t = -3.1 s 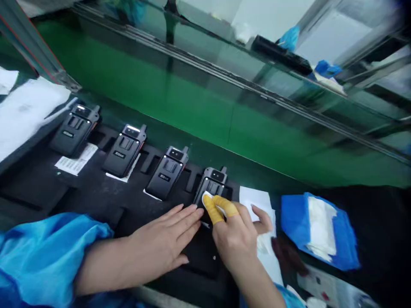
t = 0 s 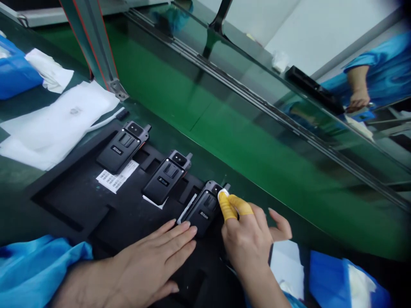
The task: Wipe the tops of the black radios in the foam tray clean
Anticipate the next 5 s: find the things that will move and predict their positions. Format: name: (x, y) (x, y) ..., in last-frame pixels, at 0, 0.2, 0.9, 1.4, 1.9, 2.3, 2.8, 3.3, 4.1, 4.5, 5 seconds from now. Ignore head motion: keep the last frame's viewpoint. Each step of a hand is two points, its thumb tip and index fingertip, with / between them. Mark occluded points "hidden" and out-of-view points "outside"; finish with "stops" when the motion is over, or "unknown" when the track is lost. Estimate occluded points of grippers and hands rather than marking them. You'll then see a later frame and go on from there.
small white cleaning wipe: (223, 194) (214, 184) (217, 187) (223, 195) (223, 183) (229, 194) (220, 193) (217, 185) (202, 210) (202, 209) (234, 234)
left hand: (176, 275)/(197, 245) (175, 273)/(196, 246) (171, 272)/(196, 244) (170, 272)/(196, 245) (172, 270)/(197, 244) (170, 270)/(197, 245) (171, 271)/(197, 247) (171, 271)/(198, 245) (176, 279)/(198, 244) (175, 283)/(196, 243) (170, 273)/(187, 237)
right hand: (233, 213)/(219, 206) (229, 205)/(215, 202) (231, 209)/(215, 199) (241, 213)/(228, 219) (233, 202)/(221, 202) (235, 212)/(225, 217) (235, 214)/(221, 206) (230, 206)/(218, 205) (213, 233)/(202, 219) (211, 232)/(202, 225) (251, 269)/(239, 276)

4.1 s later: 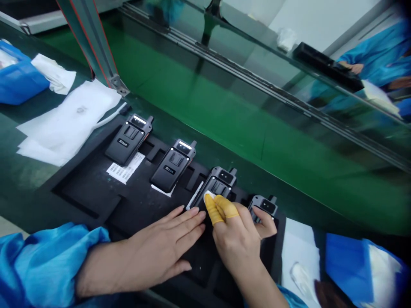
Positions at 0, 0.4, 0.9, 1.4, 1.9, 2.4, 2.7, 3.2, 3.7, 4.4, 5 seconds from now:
small white cleaning wipe: (209, 196) (209, 194) (243, 217) (213, 170) (186, 151) (182, 154) (175, 144) (193, 153) (184, 156) (184, 146) (169, 154)
left hand: (188, 260)/(207, 228) (187, 264)/(205, 227) (182, 254)/(196, 221) (155, 224)/(164, 193) (154, 228)/(165, 200) stops
right hand: (221, 217)/(210, 204) (219, 215)/(209, 210) (261, 248)/(249, 255) (228, 193)/(220, 202) (195, 164)/(188, 169) (193, 166)/(182, 166) (185, 156)/(178, 157) (201, 167)/(195, 174) (198, 169)/(185, 169) (192, 160)/(186, 165) (186, 167)/(174, 167)

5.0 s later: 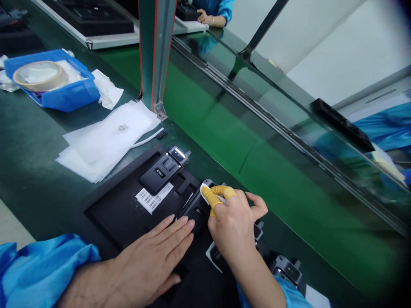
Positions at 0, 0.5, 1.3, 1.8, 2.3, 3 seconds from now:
small white cleaning wipe: (204, 189) (210, 211) (208, 218) (222, 221) (212, 217) (240, 208)
left hand: (177, 267)/(196, 238) (182, 272)/(194, 237) (184, 275)/(195, 239) (183, 275)/(195, 239) (183, 274)/(195, 239) (179, 270)/(194, 240)
right hand: (222, 209)/(208, 205) (225, 229)/(215, 223) (214, 235)/(207, 229) (228, 241)/(222, 242) (219, 238)/(210, 231) (250, 230)/(242, 236)

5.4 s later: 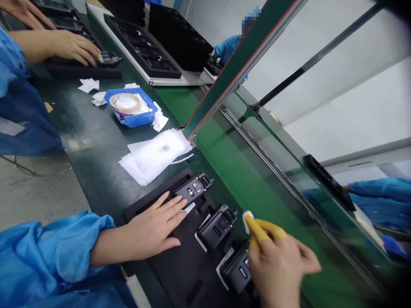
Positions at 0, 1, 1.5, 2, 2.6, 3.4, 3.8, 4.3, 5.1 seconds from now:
small white cleaning wipe: (247, 219) (210, 179) (211, 184) (213, 186) (211, 179) (204, 184) (205, 178) (211, 187) (196, 195)
left hand: (180, 243)/(188, 215) (177, 236)/(188, 211) (177, 235)/(191, 211) (178, 234)/(191, 210) (174, 234)/(189, 210) (179, 232)/(190, 209) (176, 234)/(189, 210) (177, 233)/(188, 210) (178, 238)/(188, 211)
right hand: (258, 236)/(252, 227) (217, 191)/(209, 194) (220, 194)/(210, 195) (226, 199)/(215, 196) (218, 190)/(211, 191) (213, 195)/(207, 199) (215, 189)/(208, 187) (219, 200)/(210, 197) (203, 208)/(196, 198)

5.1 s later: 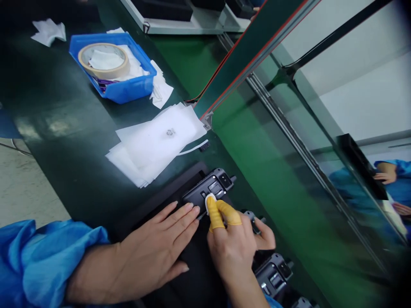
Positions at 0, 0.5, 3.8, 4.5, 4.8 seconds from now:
small white cleaning wipe: (210, 200) (207, 195) outside (320, 304) (329, 306)
left hand: (188, 260)/(200, 223) (191, 263)/(201, 224) outside outside outside
right hand: (221, 219)/(210, 204) (216, 214)/(204, 201) outside outside outside

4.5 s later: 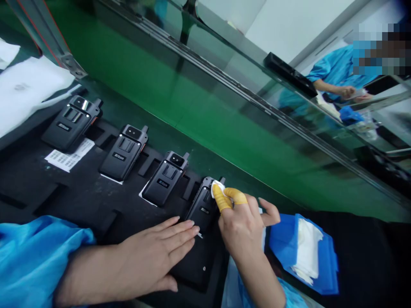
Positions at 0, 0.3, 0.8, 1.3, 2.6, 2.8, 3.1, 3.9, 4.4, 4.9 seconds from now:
small white cleaning wipe: (217, 187) (221, 183) (216, 180) (214, 210) (170, 161) (182, 169) (173, 157) (185, 168) stops
left hand: (179, 288)/(198, 245) (173, 284)/(196, 243) (173, 279)/(196, 242) (182, 287)/(197, 242) (145, 248)/(156, 217) (143, 246)/(156, 216) stops
right hand: (232, 208)/(220, 211) (232, 204)/(220, 205) (229, 201)/(218, 206) (226, 229)/(214, 216) (186, 176)/(178, 182) (193, 183)/(189, 193) (182, 172)/(176, 178) (193, 186)/(185, 187) (196, 186)/(187, 191) (195, 190)/(186, 194)

